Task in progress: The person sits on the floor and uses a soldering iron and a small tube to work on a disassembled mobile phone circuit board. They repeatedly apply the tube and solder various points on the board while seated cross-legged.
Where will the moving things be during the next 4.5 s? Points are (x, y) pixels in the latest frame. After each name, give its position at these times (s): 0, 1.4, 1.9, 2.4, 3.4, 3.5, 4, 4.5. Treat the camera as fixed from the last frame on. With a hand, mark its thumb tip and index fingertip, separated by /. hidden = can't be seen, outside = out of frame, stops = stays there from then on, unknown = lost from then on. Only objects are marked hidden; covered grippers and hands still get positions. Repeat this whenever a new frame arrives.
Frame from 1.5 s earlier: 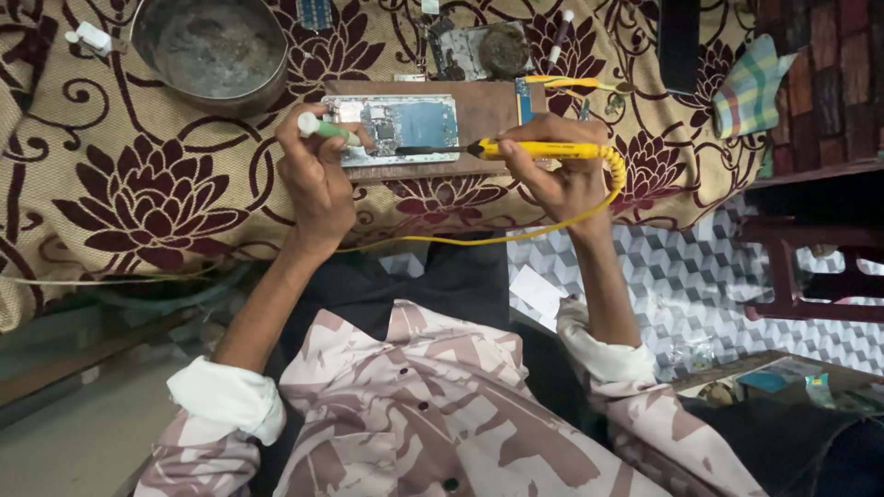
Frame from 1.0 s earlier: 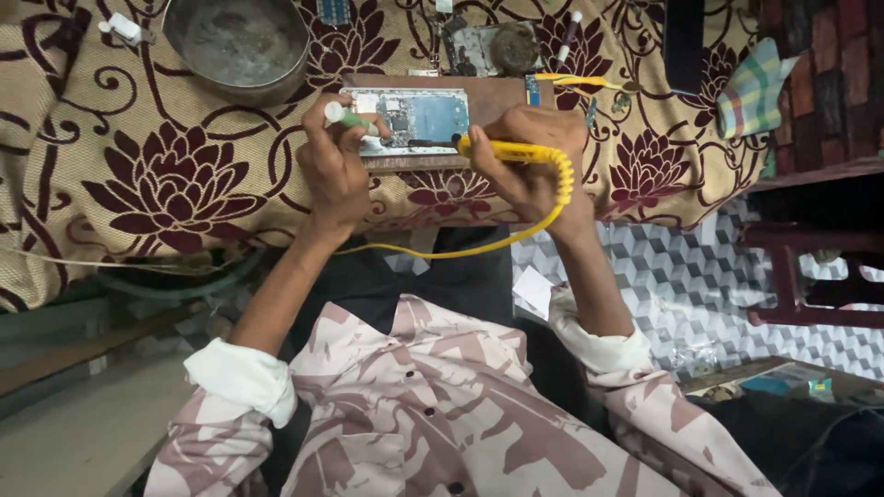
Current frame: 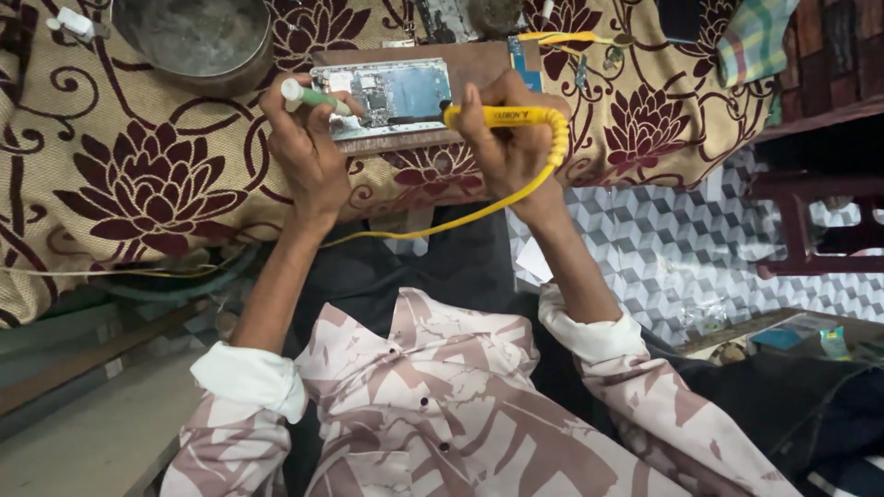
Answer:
yellow corded soldering iron: (486, 117) (503, 143) (504, 140) (543, 129) (595, 26) (595, 29) (588, 36) (583, 40)
right hand: (462, 106)/(457, 92) (491, 113)/(502, 135) (483, 114)/(497, 137) (547, 99)/(541, 120) (595, 5)/(587, 22) (593, 10)/(586, 25) (581, 23)/(578, 28) (581, 25)/(577, 32)

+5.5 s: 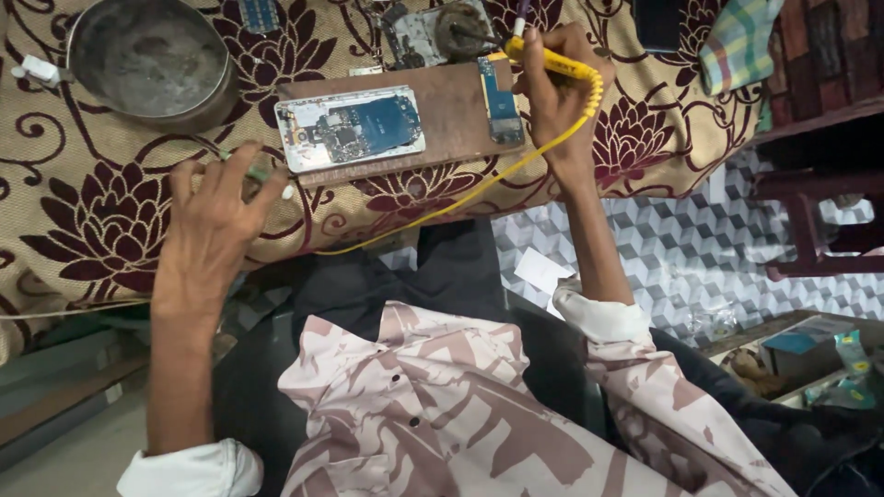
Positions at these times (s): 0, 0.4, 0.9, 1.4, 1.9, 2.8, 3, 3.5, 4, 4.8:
yellow corded soldering iron: (539, 57) (539, 58) (542, 59) (546, 52) (530, 54) (518, 57) (510, 55) (492, 47) (482, 19) (557, 47)
left hand: (250, 198)/(277, 168) (410, 242)/(400, 220) (430, 236)/(424, 233) (452, 268)/(451, 254) (414, 299)/(422, 273) (372, 274)/(367, 268) (333, 288)/(334, 258) (295, 276)/(314, 279) (317, 255)/(325, 277) (284, 216)/(282, 184)
right hand: (529, 35)/(534, 55) (530, 36)/(530, 58) (541, 39)/(538, 53) (549, 37)/(540, 54) (529, 41)/(524, 52) (515, 44)/(511, 57) (499, 37)/(504, 53) (463, 23)/(481, 38) (460, 4)/(480, 13) (566, 20)/(549, 46)

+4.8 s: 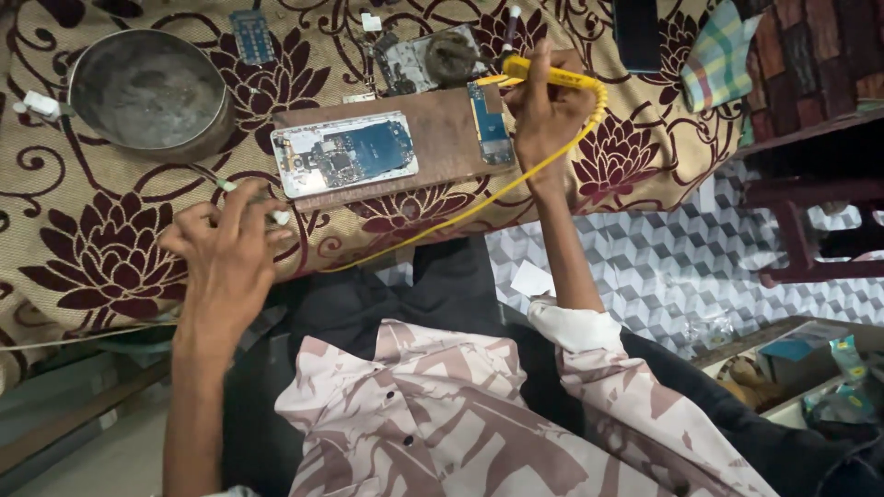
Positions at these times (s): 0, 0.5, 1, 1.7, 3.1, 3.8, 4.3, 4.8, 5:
yellow corded soldering iron: (536, 73) (537, 85) (530, 121) (517, 140) (481, 144) (437, 103) (440, 98) (488, 153) (490, 154)
green and white tube-shaped screwdriver: (246, 197) (218, 214) (238, 162) (307, 169) (278, 178) (280, 191) (282, 170) (251, 159) (254, 158)
left hand: (276, 242)/(273, 210) (232, 210)/(219, 200) (189, 155)/(205, 142) (324, 170)/(316, 144) (292, 180)/(293, 159) (296, 187)/(299, 175) (293, 172)/(306, 173) (259, 168)/(273, 154) (264, 167)/(277, 151)
right hand: (542, 49)/(528, 72) (530, 77)/(527, 74) (552, 119)/(522, 118) (548, 134)/(512, 132) (500, 128)/(484, 145) (429, 76)/(430, 109) (426, 72)/(437, 112) (521, 138)/(495, 142) (523, 138)/(501, 144)

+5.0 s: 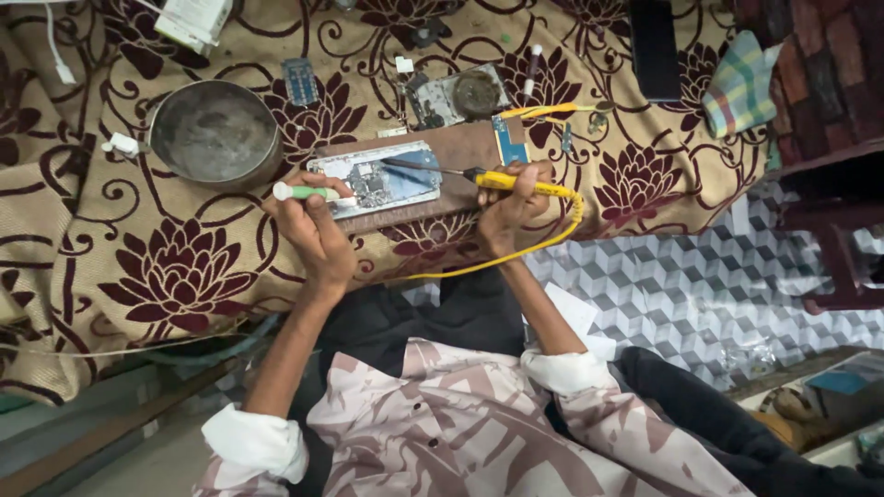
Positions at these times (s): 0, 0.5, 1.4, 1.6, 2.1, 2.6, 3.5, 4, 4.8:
yellow corded soldering iron: (506, 182) (498, 183) (441, 143) (443, 147) (440, 153) (451, 158) (539, 123) (544, 134) (539, 142)
right hand: (535, 168)/(516, 173) (524, 167)/(511, 179) (421, 106)/(436, 137) (431, 104)/(442, 141) (414, 139)/(412, 127) (433, 123)/(450, 160) (542, 112)/(542, 120) (549, 121)/(546, 129) (546, 125)/(540, 144)

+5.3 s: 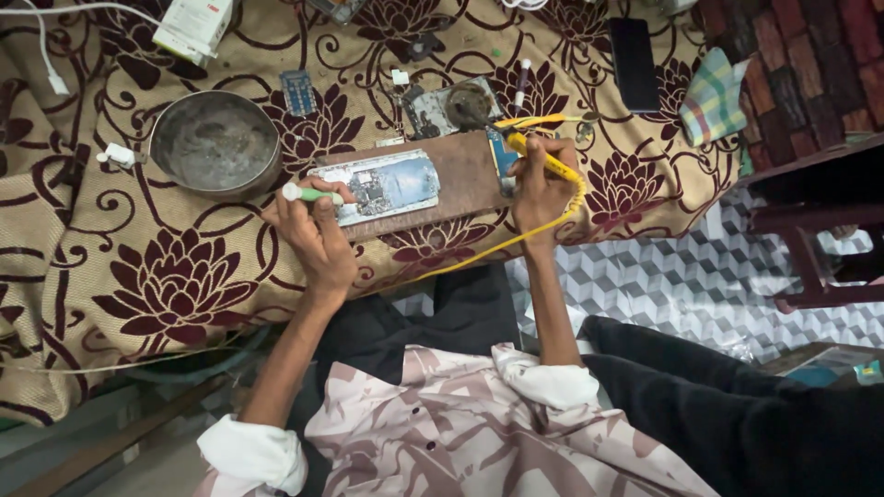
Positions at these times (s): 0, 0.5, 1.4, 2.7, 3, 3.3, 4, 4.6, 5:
yellow corded soldering iron: (532, 152) (531, 142) (540, 138) (533, 144) (549, 150) (526, 171) (502, 199) (497, 202) (476, 205)
right hand: (535, 140)/(531, 150) (539, 139)/(536, 137) (528, 131)/(529, 131) (537, 136)/(530, 139) (557, 149)/(551, 137) (546, 156)/(519, 159) (535, 183)/(518, 193) (524, 183)/(509, 199) (483, 199)/(486, 192)

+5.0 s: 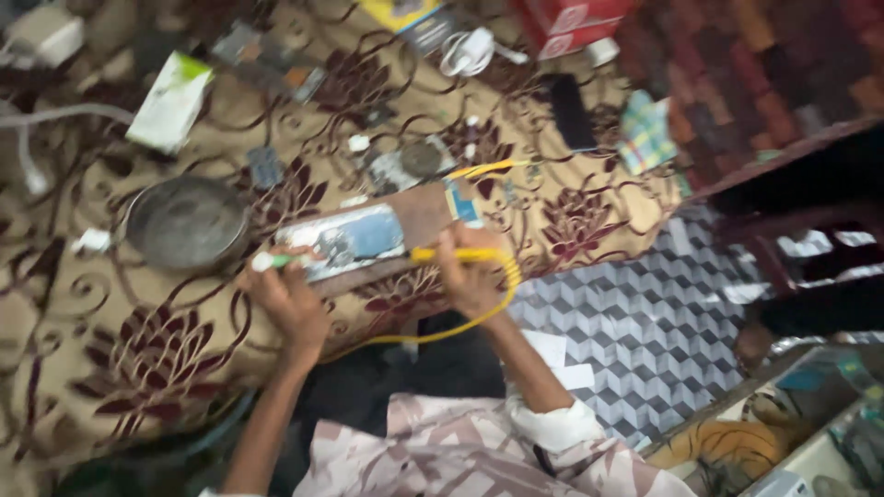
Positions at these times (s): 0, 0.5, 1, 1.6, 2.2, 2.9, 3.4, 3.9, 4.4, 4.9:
yellow corded soldering iron: (439, 254) (429, 254) (400, 225) (406, 255) (686, 250) hidden hidden hidden (592, 214) (501, 160)
green and white tube-shaped screwdriver: (280, 260) (290, 257) (280, 266) (275, 262) (264, 276) (266, 252) (265, 248) (264, 246) (277, 247) (280, 252)
left hand: (294, 260)/(297, 255) (304, 255)/(303, 248) (296, 266)/(300, 259) (288, 261)/(294, 256) (280, 269)/(286, 268) (282, 249)/(284, 245) (283, 246)/(287, 245) (282, 250)/(282, 244) (292, 247)/(294, 245) (295, 252)/(297, 253)
right hand: (445, 248)/(447, 241) (403, 234)/(418, 248) (366, 237)/(366, 233) (395, 252)/(404, 257) (699, 273)/(683, 244) outside outside outside (616, 215)/(599, 204) (507, 154)/(496, 158)

